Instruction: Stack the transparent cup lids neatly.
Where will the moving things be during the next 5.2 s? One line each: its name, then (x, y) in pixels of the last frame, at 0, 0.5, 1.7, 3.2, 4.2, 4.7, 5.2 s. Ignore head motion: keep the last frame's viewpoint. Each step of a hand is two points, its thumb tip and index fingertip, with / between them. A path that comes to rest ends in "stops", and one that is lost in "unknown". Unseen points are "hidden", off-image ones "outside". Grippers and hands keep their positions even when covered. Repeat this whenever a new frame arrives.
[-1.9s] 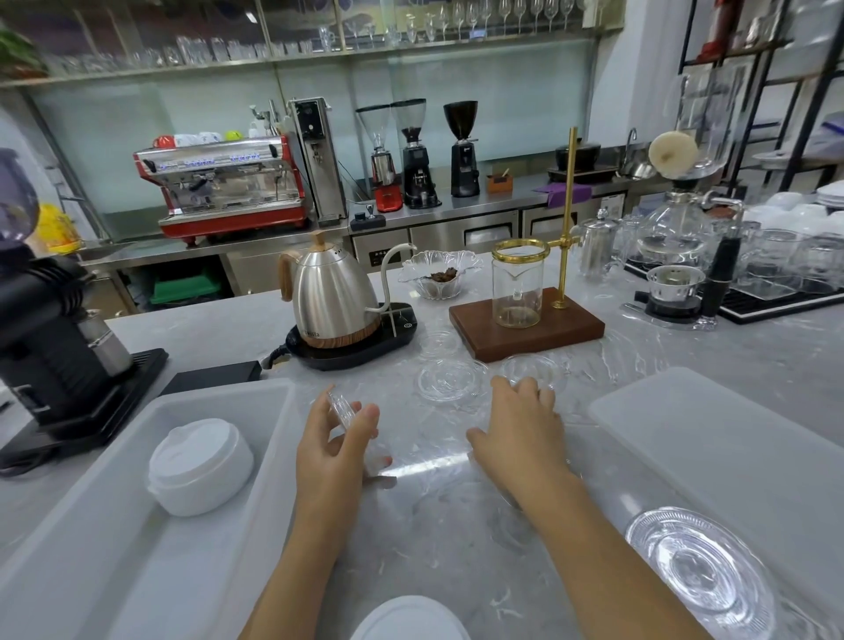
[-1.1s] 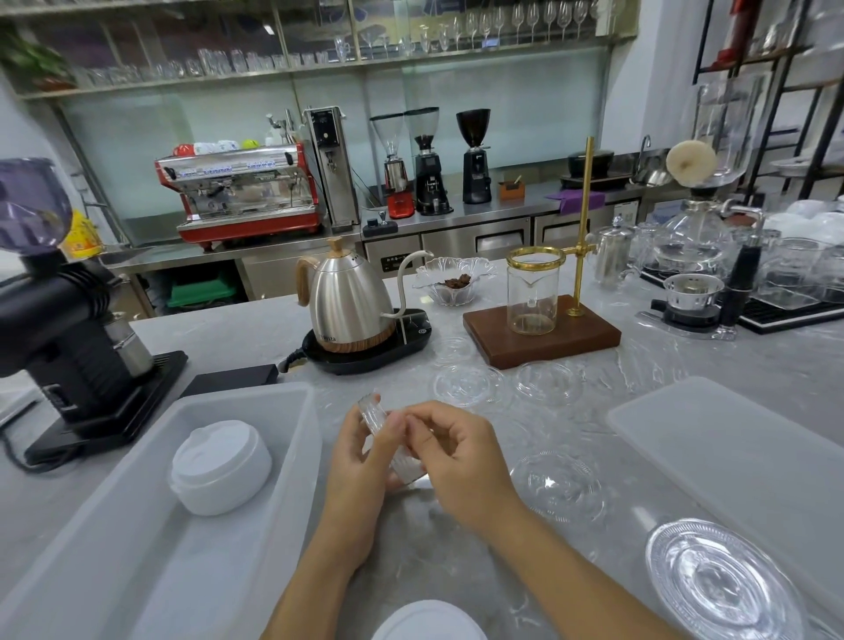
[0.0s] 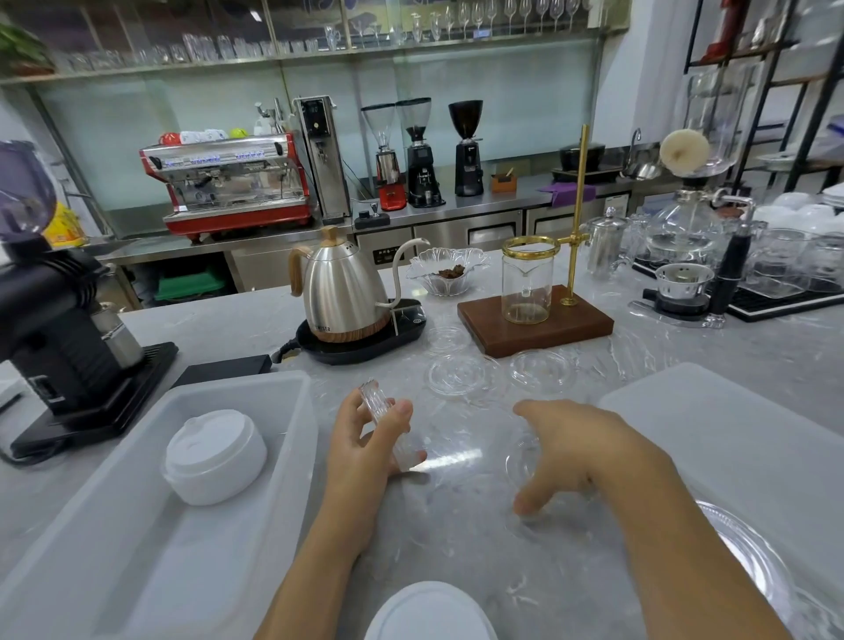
stack of transparent cup lids: (390, 426) (392, 427) (393, 418) (372, 419) stops
transparent cup lid: (543, 468) (477, 396) hidden hidden hidden hidden hidden
transparent cup lid: (460, 375) (460, 375) (460, 375) (460, 375) (424, 365) (391, 407) hidden
left hand: (412, 408)/(396, 386) (415, 407)/(400, 388) (406, 394)/(392, 370) (392, 386)/(365, 361) (392, 384)/(362, 358) (390, 381)/(360, 361) (390, 384)/(364, 368)
right hand: (511, 513)/(519, 420) (459, 371)/(454, 372) (527, 355)/(566, 340) (427, 394)/(429, 367) (401, 393)/(417, 338) (396, 391)/(383, 357) (413, 386)/(400, 376)

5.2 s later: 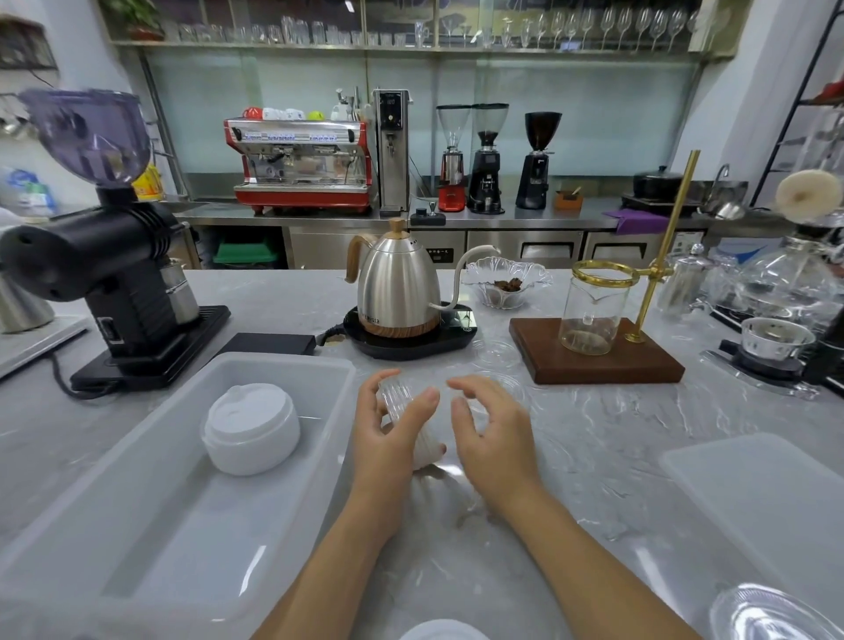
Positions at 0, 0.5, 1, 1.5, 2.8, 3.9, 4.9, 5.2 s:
transparent cup lid: (491, 402) (488, 414) (477, 410) (455, 394) (438, 408) hidden hidden hidden
transparent cup lid: hidden hidden hidden hidden hidden hidden (523, 402) (453, 417)
right hand: (458, 398)/(447, 386) (465, 414)/(503, 394) (472, 404)/(505, 362) (468, 384)/(473, 362) (427, 431)/(432, 405) (457, 398)/(453, 387) (505, 377)/(507, 380) (473, 398)/(453, 379)

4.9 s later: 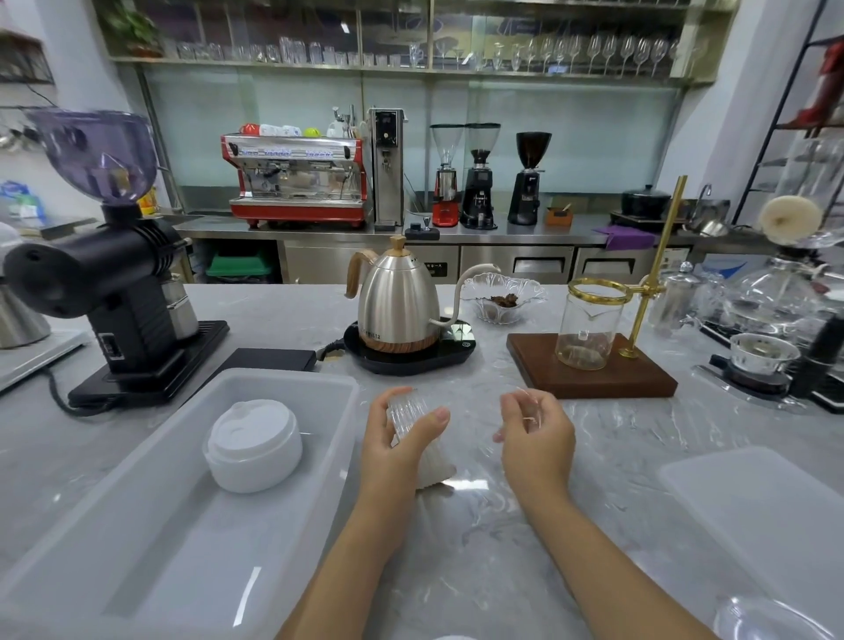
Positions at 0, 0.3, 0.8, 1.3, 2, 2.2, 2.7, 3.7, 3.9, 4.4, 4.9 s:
stack of transparent cup lids: (421, 441) (423, 442) (408, 438) (429, 458) (452, 489) (452, 488) (450, 487) (434, 461) (448, 466) (451, 468) (448, 462)
transparent cup lid: (524, 417) (458, 432) hidden hidden hidden hidden hidden hidden hidden hidden hidden
transparent cup lid: (775, 622) (775, 622) (775, 622) (775, 622) (775, 622) outside (673, 541) (486, 444) (482, 439) hidden hidden
left hand: (455, 416)/(426, 390) (454, 418)/(426, 390) (441, 415)/(414, 387) (451, 440)/(458, 424) (476, 476)/(484, 442) (477, 477)/(481, 436) (474, 477)/(481, 455) (473, 453)/(443, 409) (484, 459)/(449, 410) (493, 458)/(453, 411) (481, 445)/(449, 405)
right hand: (506, 392)/(508, 396) (477, 413)/(457, 395) (430, 440)/(408, 404) (482, 422)/(469, 392) outside/(700, 566) outside/(701, 560) outside/(670, 501) (472, 439)/(486, 380) (475, 429)/(473, 384) (503, 438)/(453, 388) (424, 518)/(467, 384)

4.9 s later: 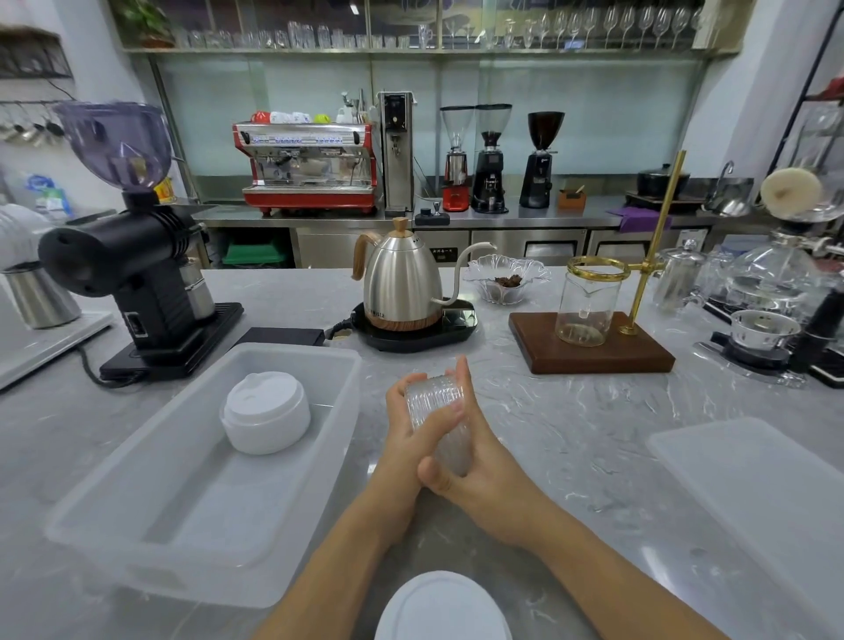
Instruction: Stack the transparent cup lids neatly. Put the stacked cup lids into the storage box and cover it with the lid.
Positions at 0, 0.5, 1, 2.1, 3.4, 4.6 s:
stack of transparent cup lids: (439, 422) (472, 410) (477, 403) (260, 468) (279, 468) (262, 476)
left hand: (470, 407)/(444, 374) (468, 407)/(449, 361) (488, 400)/(448, 366) (256, 466)/(252, 460) (292, 444)/(249, 439) outside/(371, 594)
right hand: (413, 465)/(459, 352) (465, 431)/(476, 387) (484, 417)/(494, 369) (301, 384)/(335, 412) (313, 394)/(323, 398) (473, 595)/(465, 569)

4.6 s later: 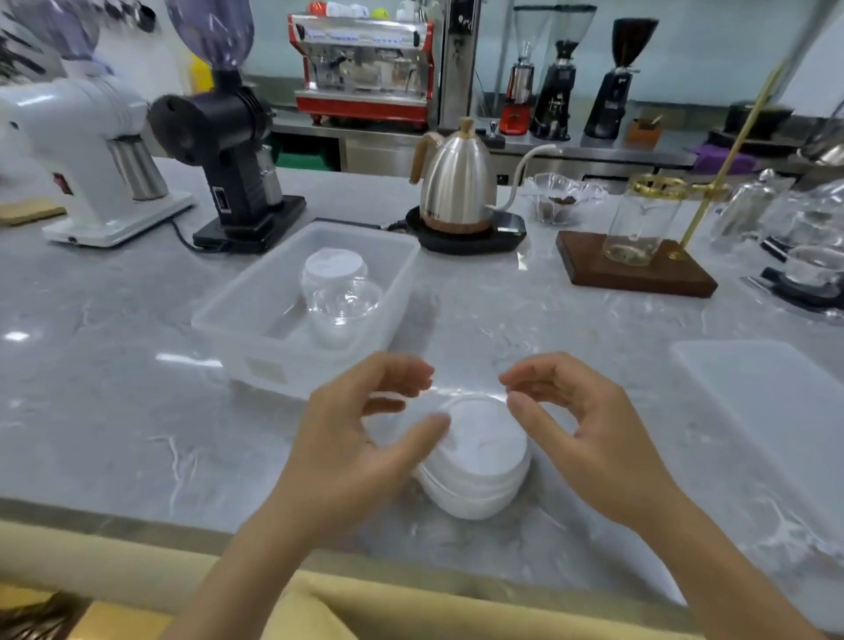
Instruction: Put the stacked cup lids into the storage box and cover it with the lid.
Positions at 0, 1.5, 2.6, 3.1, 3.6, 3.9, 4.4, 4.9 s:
stack of white cup lids: (472, 453) (467, 446) (271, 234) (277, 294) (288, 311) (290, 314) (286, 324) (292, 332)
left hand: (446, 420)/(435, 381) (465, 518)/(449, 390) (260, 202)/(255, 186) (279, 250)/(290, 240) (285, 262)/(285, 260) (289, 268)/(284, 264) (291, 285)/(280, 279) (283, 312)/(290, 295)
right hand: (507, 401)/(504, 384) (486, 517)/(481, 404) (307, 229)/(309, 178) (329, 317)/(333, 303) (332, 316)/(336, 305) (334, 317)/(339, 304) (337, 316)/(340, 304) (348, 311)/(358, 301)

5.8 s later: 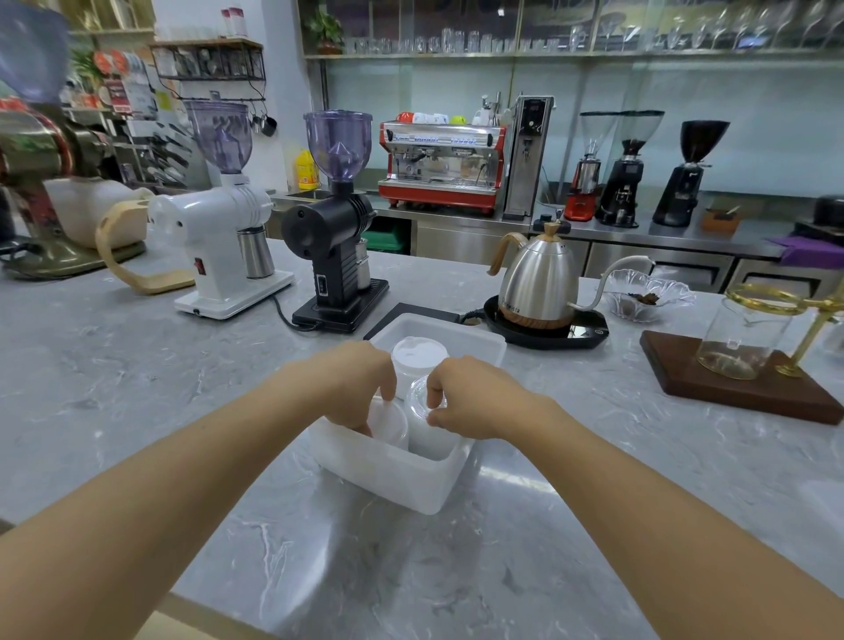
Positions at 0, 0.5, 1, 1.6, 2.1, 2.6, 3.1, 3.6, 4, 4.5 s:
stack of transparent cup lids: (433, 417) (469, 417) (554, 428) (575, 425) stops
stack of white cup lids: (382, 425) (416, 430) (497, 438) (506, 436) stops
translucent plastic storage box: (404, 414) (435, 419) (519, 425) (516, 416) stops
left hand: (369, 437)/(390, 393) (409, 447)/(428, 394) (496, 452)/(498, 404) (574, 365)/(578, 384) (836, 486)/(832, 499) outside outside outside outside (822, 469)/outside
right hand: (436, 411)/(437, 404) (464, 419)/(466, 406) (549, 428)/(547, 414) (672, 394)/(662, 386) outside outside outside outside outside outside

